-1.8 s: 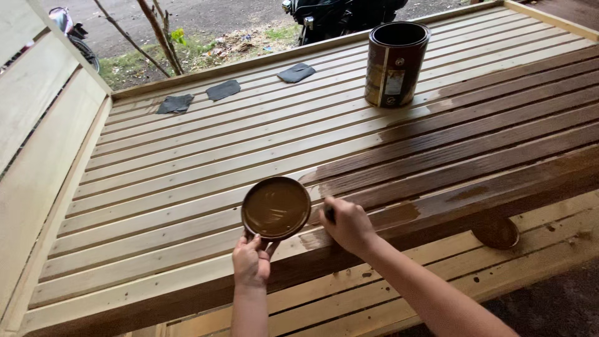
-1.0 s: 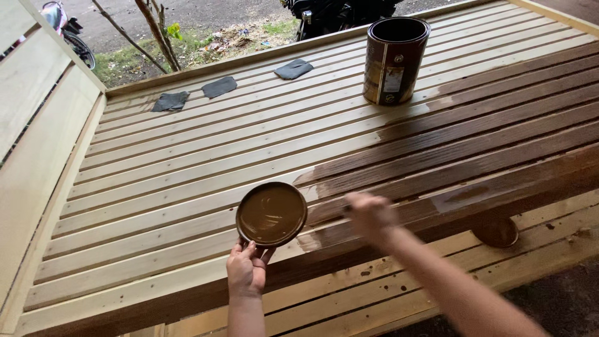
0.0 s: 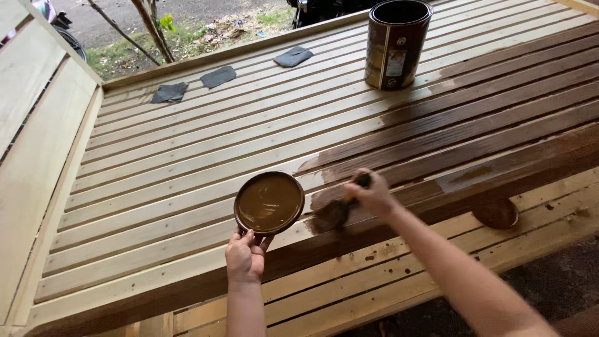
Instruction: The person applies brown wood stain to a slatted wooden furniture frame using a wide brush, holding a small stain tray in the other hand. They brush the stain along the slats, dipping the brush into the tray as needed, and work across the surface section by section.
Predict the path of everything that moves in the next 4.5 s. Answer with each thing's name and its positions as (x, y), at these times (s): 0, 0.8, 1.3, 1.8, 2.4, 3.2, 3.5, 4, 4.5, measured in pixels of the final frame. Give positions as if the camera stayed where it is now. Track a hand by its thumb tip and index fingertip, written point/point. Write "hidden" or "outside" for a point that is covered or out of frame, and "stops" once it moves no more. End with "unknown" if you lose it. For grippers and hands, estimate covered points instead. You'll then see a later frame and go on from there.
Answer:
round tray of brown stain: (270, 202) (282, 206) (317, 188) (350, 160) (468, 123) (468, 117) (504, 103) (584, 83) outside
wide paintbrush: (343, 202) (380, 200) (466, 163) (429, 179) outside (551, 138) outside outside outside
left hand: (249, 231)/(247, 216) (262, 233)/(260, 219) (298, 211)/(296, 200) (329, 182)/(327, 173) (454, 143)/(445, 135) (453, 134)/(446, 127) (491, 120)/(484, 114) (577, 100)/(562, 94) outside/(589, 82)
right hand: (346, 185)/(354, 188) (384, 179)/(391, 180) (471, 138)/(481, 138) (430, 158)/(438, 158) outside (551, 124)/(554, 128) outside outside outside

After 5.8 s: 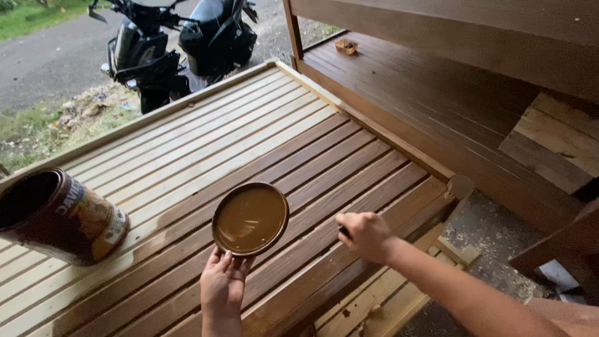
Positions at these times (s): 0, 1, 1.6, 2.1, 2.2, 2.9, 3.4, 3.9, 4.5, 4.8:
round tray of brown stain: (251, 219) (207, 235) (83, 320) outside outside outside outside outside (41, 325) (27, 336)
wide paintbrush: (345, 231) (397, 192) (236, 321) outside outside (291, 243) (154, 311) outside (248, 215) (216, 214)
left hand: (225, 251)/(226, 236) (183, 275)/(184, 257) outside outside outside outside outside outside outside outside
right hand: (341, 225)/(353, 227) (401, 195)/(392, 183) (216, 322)/(214, 326) outside outside (283, 217)/(297, 222) (139, 315)/(143, 316) outside (242, 198)/(253, 200) (211, 212)/(222, 211)

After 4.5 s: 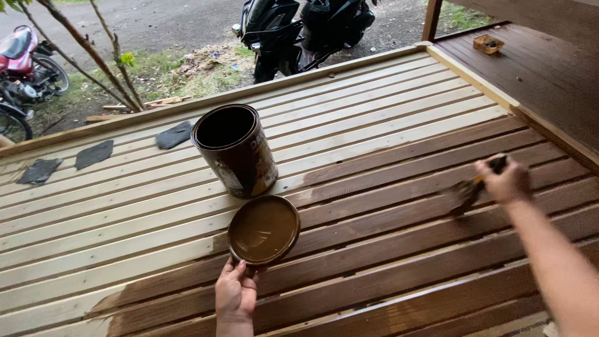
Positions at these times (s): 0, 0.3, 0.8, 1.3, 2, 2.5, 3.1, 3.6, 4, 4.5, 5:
round tray of brown stain: (264, 230) (253, 236) (167, 263) (123, 278) (143, 268) (150, 255) (57, 287) (34, 290) (25, 298) (15, 299) outside
wide paintbrush: (475, 184) (424, 174) (265, 228) (93, 274) (115, 276) (168, 231) (100, 267) (190, 238) (130, 261) (173, 245) (84, 267)
left hand: (239, 262)/(239, 248) (229, 268)/(228, 254) (139, 300)/(143, 282) (89, 307)/(99, 289) (119, 289)/(126, 275) (125, 285)/(128, 268) (23, 325)/(29, 308) outside/(7, 308) outside outside outside
right hand: (478, 163)/(486, 170) (420, 170)/(430, 173) (248, 233)/(247, 224) (94, 276)/(84, 273) (126, 283)/(111, 286) (180, 226)/(180, 222) (93, 261)/(102, 262) (188, 217)/(197, 220) (123, 253)/(135, 256) (171, 223)/(186, 222) (79, 258)/(89, 262)

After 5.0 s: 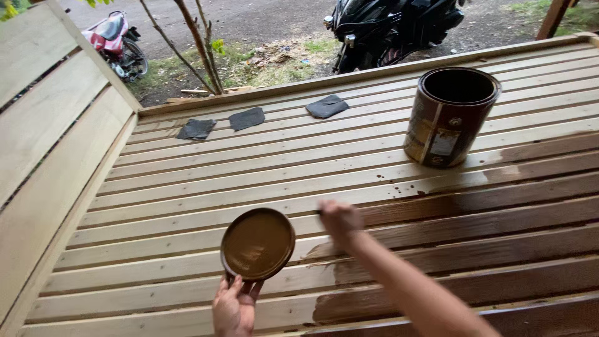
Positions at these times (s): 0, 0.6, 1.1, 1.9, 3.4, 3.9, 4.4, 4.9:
round tray of brown stain: (257, 244) (246, 250) (236, 254) (317, 227) (248, 257) (261, 255) (262, 267) (235, 274)
wide paintbrush: (325, 214) (377, 208) (290, 212) (528, 187) (337, 239) (268, 240) (265, 304) (316, 249)
left hand: (237, 279)/(233, 264) (225, 286)/(220, 271) (214, 291)/(211, 276) (299, 258)/(292, 243) (226, 290)/(222, 272) (240, 283)/(239, 266) (238, 294)/(239, 278) (211, 307)/(213, 288)
right hand: (321, 205)/(327, 210) (385, 183)/(391, 189) (291, 204)/(298, 206) (533, 169)/(546, 171) (343, 225)/(349, 225) (272, 258)/(264, 261) (275, 314)/(267, 316) (325, 237)/(330, 238)

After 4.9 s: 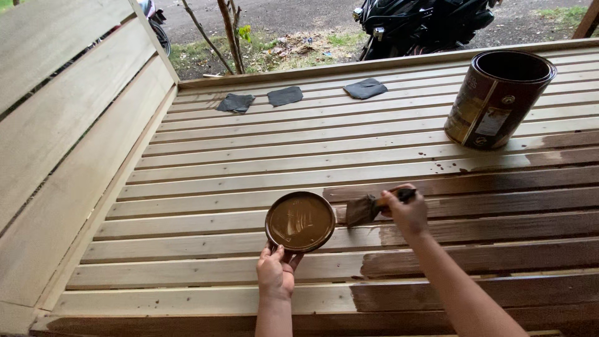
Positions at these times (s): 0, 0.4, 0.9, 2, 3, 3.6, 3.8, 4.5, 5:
round tray of brown stain: (299, 222) (295, 220) (292, 220) (299, 219) (299, 224) (286, 225) (295, 224) (294, 224) (311, 224)
wide paintbrush: (376, 205) (392, 190) (402, 192) (402, 203) (490, 185) (395, 211) (478, 205) (347, 249) (462, 240)
left hand: (279, 247)/(276, 234) (274, 246)/(271, 233) (272, 246)/(268, 232) (277, 248)/(273, 234) (277, 253)/(274, 239) (265, 256)/(261, 242) (274, 253)/(270, 239) (273, 252)/(269, 239) (289, 251)/(285, 238)
right hand: (386, 193)/(390, 196) (398, 172)/(402, 174) (401, 175)/(409, 175) (398, 191)/(405, 203) (483, 176)/(489, 174) (395, 207)/(397, 205) (479, 207)/(480, 203) (348, 256)/(348, 254) (461, 249)/(460, 243)

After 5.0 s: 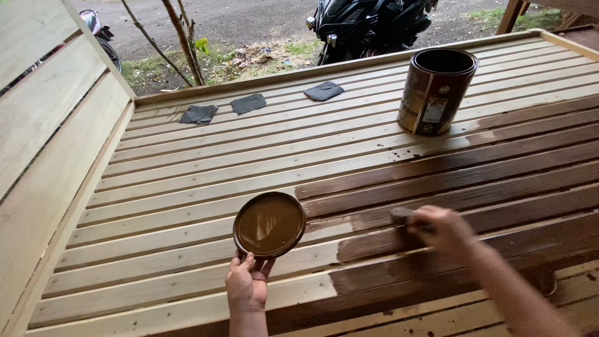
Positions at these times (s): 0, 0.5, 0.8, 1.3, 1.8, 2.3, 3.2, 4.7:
round tray of brown stain: (270, 225) (268, 229) (292, 232) (298, 238) (318, 235) (289, 244) (272, 248) (278, 251)
wide paintbrush: (412, 221) (369, 249) (472, 225) (367, 247) (515, 204) (355, 224) (263, 269) (344, 221)
left hand: (249, 255)/(245, 242) (247, 261)/(243, 247) (270, 263)/(265, 247) (278, 274)/(271, 258) (299, 271)/(291, 254) (269, 268)/(262, 253) (252, 266)/(258, 250) (256, 266)/(255, 252)
right hand: (412, 229)/(410, 224) (382, 264)/(375, 258) (478, 230)/(475, 226) (366, 249)/(366, 245) (516, 205)/(517, 200) (354, 226)/(358, 222) (259, 263)/(262, 268) (349, 214)/(355, 213)

